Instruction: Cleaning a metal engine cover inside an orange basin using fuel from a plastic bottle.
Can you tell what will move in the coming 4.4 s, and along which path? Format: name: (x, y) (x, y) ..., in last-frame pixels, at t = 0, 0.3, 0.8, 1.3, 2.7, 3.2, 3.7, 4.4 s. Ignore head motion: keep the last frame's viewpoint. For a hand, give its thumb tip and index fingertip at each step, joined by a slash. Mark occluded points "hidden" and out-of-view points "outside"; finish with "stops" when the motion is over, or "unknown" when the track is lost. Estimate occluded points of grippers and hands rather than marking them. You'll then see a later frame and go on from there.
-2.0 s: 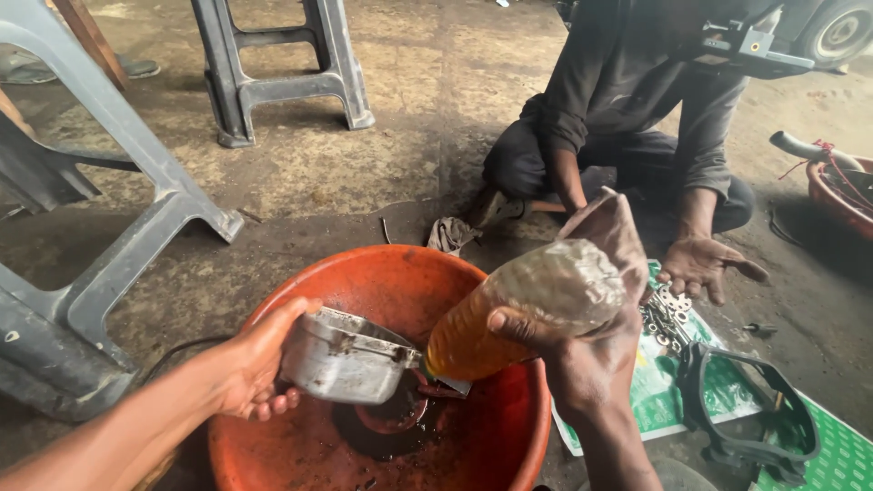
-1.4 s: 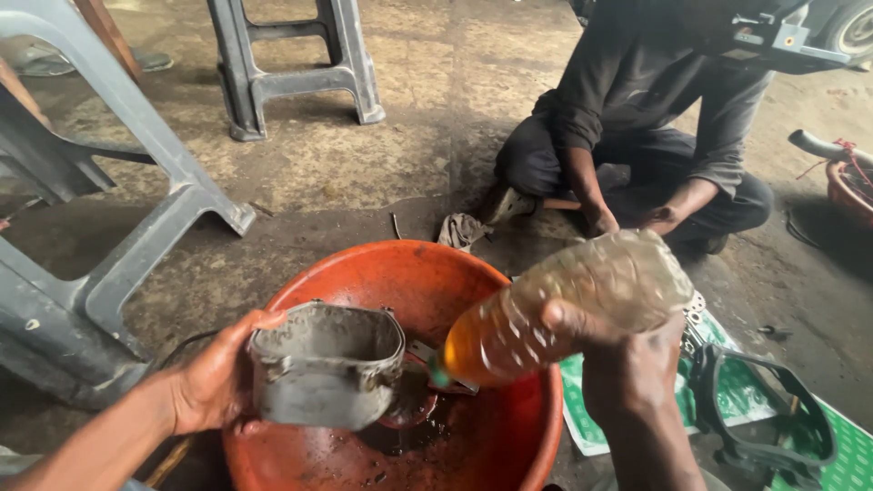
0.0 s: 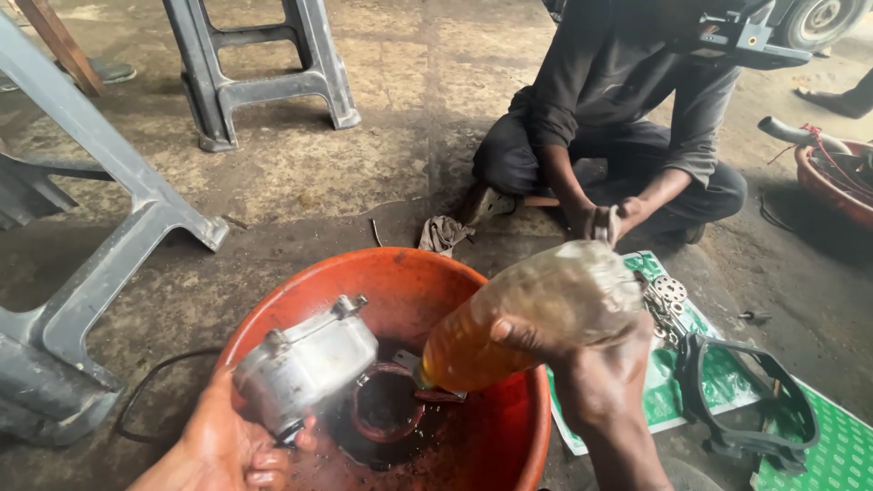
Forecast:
silver metal engine cover: (307, 366) (301, 361) (303, 367) (311, 367) (338, 399) (343, 414) (359, 418) (367, 413)
clear plastic bottle of amber fuel: (529, 314) (514, 315) (514, 317) (554, 309) (543, 305) (482, 339) (492, 335) (502, 329)
left hand: (234, 357)/(302, 427) (234, 352)/(307, 376) (226, 363)/(298, 363) (249, 377)/(273, 379) (298, 433)/(283, 382) (290, 364)/(339, 373) (303, 387)/(350, 372) (304, 405)/(341, 395)
right hand: (503, 323)/(532, 278) (484, 323)/(509, 286) (495, 324)/(526, 279) (539, 307)/(582, 253) (522, 311)/(554, 277) (457, 354)/(484, 306) (468, 344)/(494, 296) (471, 342)/(500, 301)

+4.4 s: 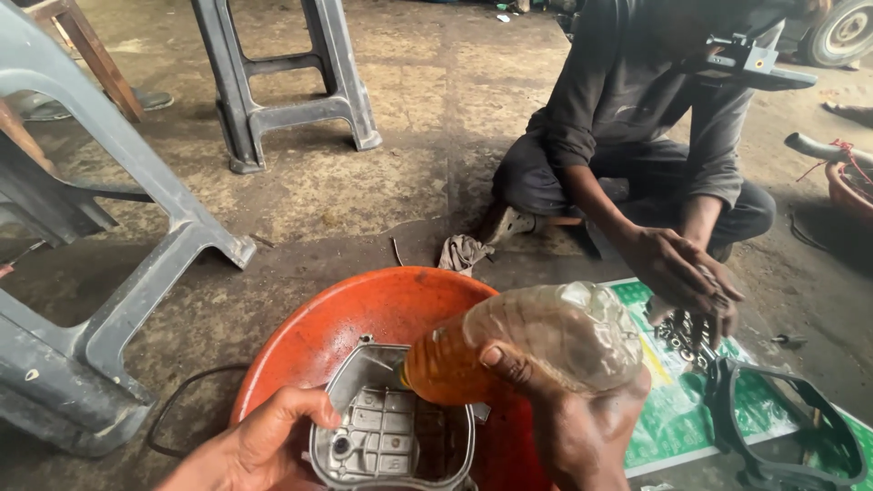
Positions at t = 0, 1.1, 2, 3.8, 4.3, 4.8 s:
silver metal engine cover: (387, 426) (362, 432) (367, 414) (344, 405) (347, 398) (351, 394)
clear plastic bottle of amber fuel: (521, 344) (513, 341) (507, 358) hidden hidden hidden
left hand: (327, 415)/(361, 407) (372, 398)/(355, 370) (317, 399)/(347, 360) (323, 411)/(334, 348) (324, 402)/(326, 345) (330, 404)/(313, 341)
right hand: (490, 356)/(519, 315) (485, 351)/(505, 315) (517, 350)/(506, 320) unknown

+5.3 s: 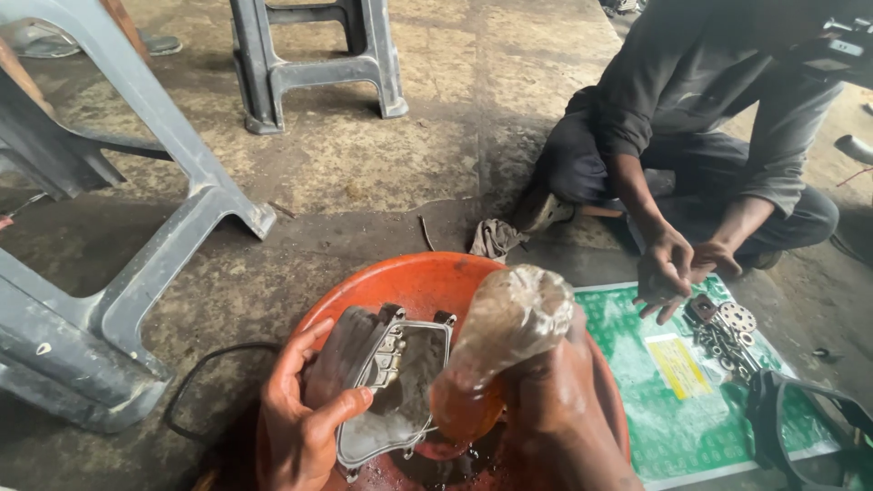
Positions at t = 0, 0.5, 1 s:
clear plastic bottle of amber fuel: (498, 348) (505, 350) (516, 342)
right hand: (503, 374)/(485, 356) (527, 368)/(503, 358) (524, 370)/(494, 343)

